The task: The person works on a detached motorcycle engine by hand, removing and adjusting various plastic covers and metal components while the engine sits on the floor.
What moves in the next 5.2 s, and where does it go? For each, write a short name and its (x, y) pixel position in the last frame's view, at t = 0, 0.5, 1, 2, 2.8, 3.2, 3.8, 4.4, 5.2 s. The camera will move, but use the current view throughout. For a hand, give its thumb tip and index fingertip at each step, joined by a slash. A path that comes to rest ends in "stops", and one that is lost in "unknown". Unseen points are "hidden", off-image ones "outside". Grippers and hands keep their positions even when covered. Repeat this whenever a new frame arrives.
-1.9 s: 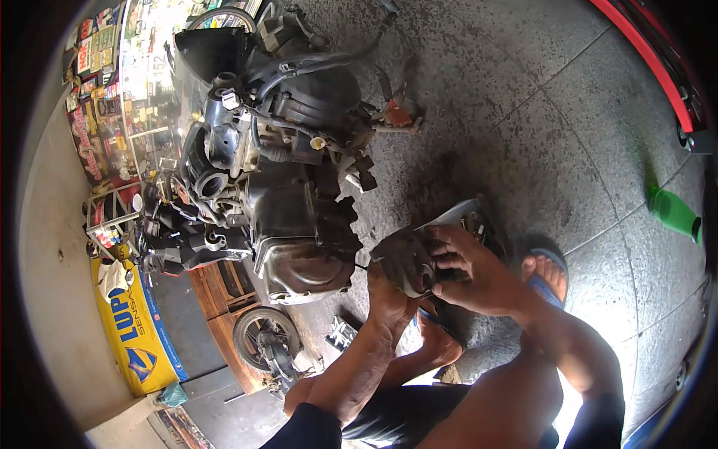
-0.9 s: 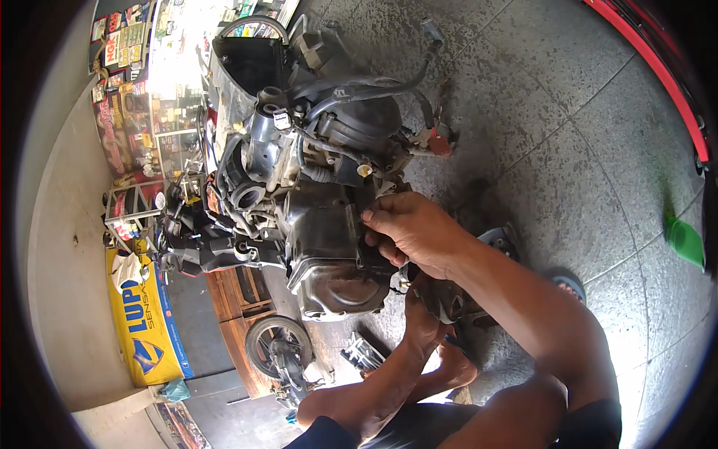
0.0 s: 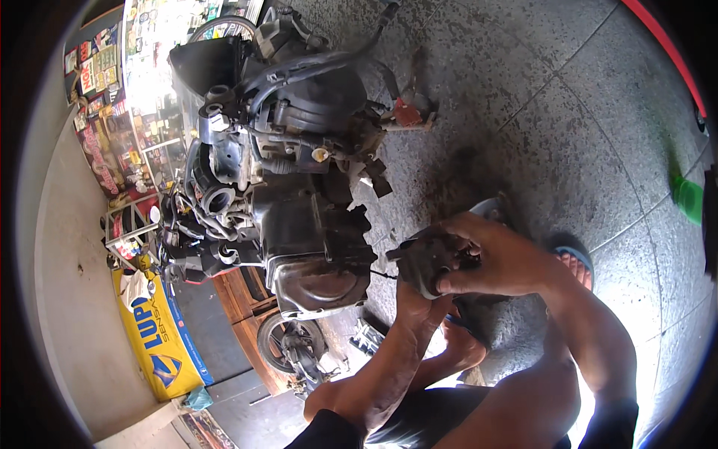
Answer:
small black plastic engine cover: (424, 264) (422, 258) (429, 258) (399, 233) (352, 217) (356, 212) (353, 213) (352, 222) (349, 225)
left hand: (424, 254)/(440, 236) (416, 253)/(435, 244) (400, 294)/(405, 277) (408, 290)/(401, 276) (322, 266)/(308, 230) (330, 259)/(317, 216) (331, 257)/(322, 208) (329, 267)/(319, 216) (340, 267)/(322, 228)
right hand: (443, 280)/(440, 229) (435, 297)/(426, 225) (436, 284)/(429, 231) (414, 264)/(407, 211) (383, 233)/(363, 199) (390, 226)/(363, 193) (390, 225)/(365, 193) (380, 238)/(362, 205) (369, 239)/(355, 208)

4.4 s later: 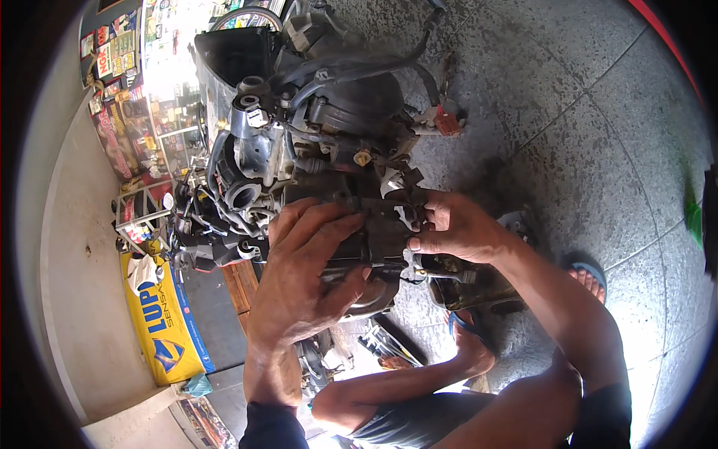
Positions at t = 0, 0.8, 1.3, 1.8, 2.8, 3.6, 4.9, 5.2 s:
left hand: (359, 273)/(353, 221) (370, 273)/(356, 234) (377, 263)/(357, 231) (378, 255)/(370, 209) (379, 253)/(371, 205) (377, 276)/(356, 252) (379, 264)/(381, 232) (381, 265)/(379, 231)
right hand: (411, 246)/(392, 209) (398, 245)/(384, 212) (395, 248)/(383, 212) (445, 223)/(440, 192) (404, 225)/(397, 205) (392, 247)/(386, 210) (404, 210)/(398, 195) (402, 214)/(403, 199)

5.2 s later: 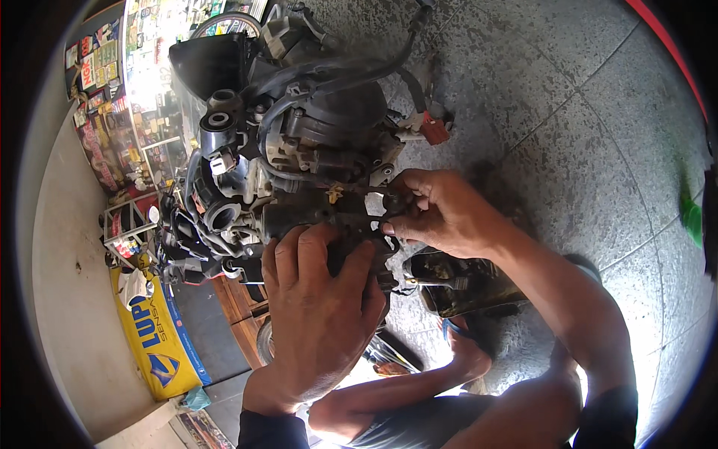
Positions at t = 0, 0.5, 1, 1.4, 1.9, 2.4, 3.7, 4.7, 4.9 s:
small black plastic engine cover: (371, 245) (371, 245) (371, 245) (371, 245) (371, 245) (371, 245) hidden (390, 231) (378, 232)
left hand: (370, 285)/(365, 249) (370, 282)/(366, 249) (366, 285)/(363, 249) (364, 285)/(361, 248) (369, 289)/(365, 251) (372, 285)/(367, 247) (354, 337)/(334, 300) (362, 331)/(331, 307) (410, 396)/(392, 378)
right hand: (390, 228)/(390, 211) (387, 228)/(390, 215) (389, 229)/(392, 219) (388, 231)/(395, 226) (396, 222)/(413, 224) (392, 217)/(391, 215) (419, 248)/(415, 230) (409, 235)/(402, 214) (405, 229)/(401, 213)

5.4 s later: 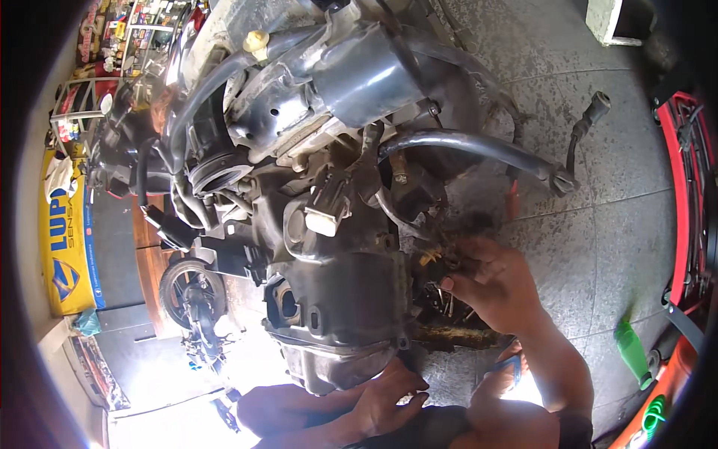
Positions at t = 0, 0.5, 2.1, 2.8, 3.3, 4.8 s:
small black plastic engine cover: (433, 281) (438, 281) (423, 289) (423, 295) (412, 289) (422, 284)
left hand: (421, 398)/(424, 384) (423, 393)/(423, 380) (417, 382)/(421, 369) (400, 421)/(390, 417) (372, 349)/(371, 319) (411, 373)/(410, 319)
right hand: (443, 285)/(444, 248) (447, 286)/(448, 256) (417, 305)/(419, 263) (417, 316)/(406, 271) (394, 312)/(403, 256) (416, 303)/(407, 267)

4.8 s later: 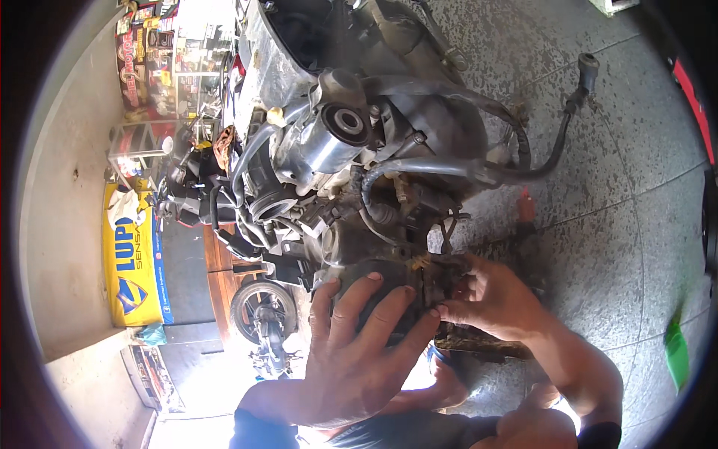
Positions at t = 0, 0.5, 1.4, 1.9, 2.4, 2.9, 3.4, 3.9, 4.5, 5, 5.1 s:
small black plastic engine cover: (443, 290) (438, 288) (438, 288) (438, 288) (438, 292) (432, 288) (433, 285) (430, 286) (436, 285) (426, 295) (426, 295)
sensor wire with black cap: (455, 260) (438, 251) (422, 245) (437, 244) (462, 260) stops
left hand: (432, 370)/(428, 319) (429, 367)/(428, 325) (434, 369)/(431, 324) (435, 359)/(430, 329) (424, 353)/(422, 322) (404, 350)/(412, 323) (405, 350)/(406, 326) (405, 352)/(400, 331) (410, 356)/(421, 332) stops
right hand: (439, 307)/(437, 276) (435, 271)/(429, 239) (432, 257)/(429, 242) (456, 255)/(452, 239) (452, 303)/(448, 282) (433, 288)/(422, 278) (421, 293)/(415, 284) (416, 295)/(414, 278) (432, 293)/(432, 268) (576, 275)/(576, 267) (568, 292)/(569, 286)

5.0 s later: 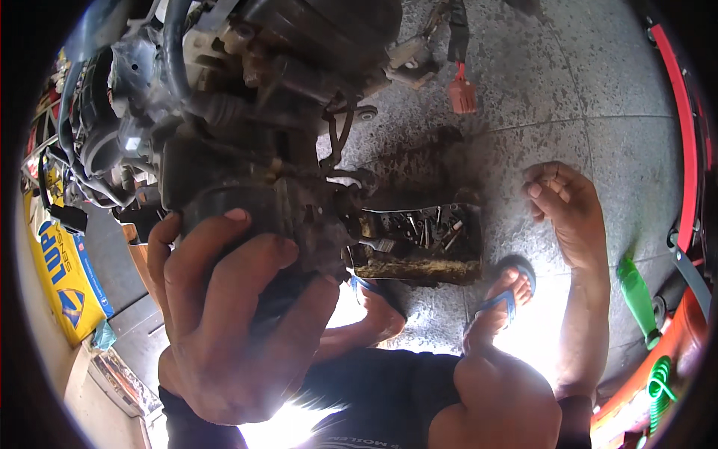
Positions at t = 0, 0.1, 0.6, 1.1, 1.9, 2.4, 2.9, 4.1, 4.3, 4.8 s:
small black plastic engine cover: (325, 224) (325, 224) (336, 239) (347, 254) (379, 227) (387, 205) (387, 213) (398, 195) (401, 188) (401, 199)
small metal bolt: hidden hidden hidden hidden hidden (379, 260) (385, 243) (368, 253) (363, 249) (361, 261)
left hand: (309, 314)/(319, 289) (307, 316)/(313, 290) (307, 264)/(312, 239) (312, 254)/(355, 235) (340, 237)/(380, 222) (343, 215)/(382, 184) (331, 213)/(378, 166) (340, 193)/(389, 150) (346, 188)/(389, 146) (348, 192)/(389, 152)
right hand: (526, 190)/(522, 181) (514, 211)/(513, 203) (438, 212)/(440, 209) (441, 212)/(443, 205) (451, 208)/(455, 203) (386, 279)/(390, 250) (381, 245)/(393, 215) (372, 265)/(371, 240) (369, 262)/(366, 239) (361, 269)/(360, 246)

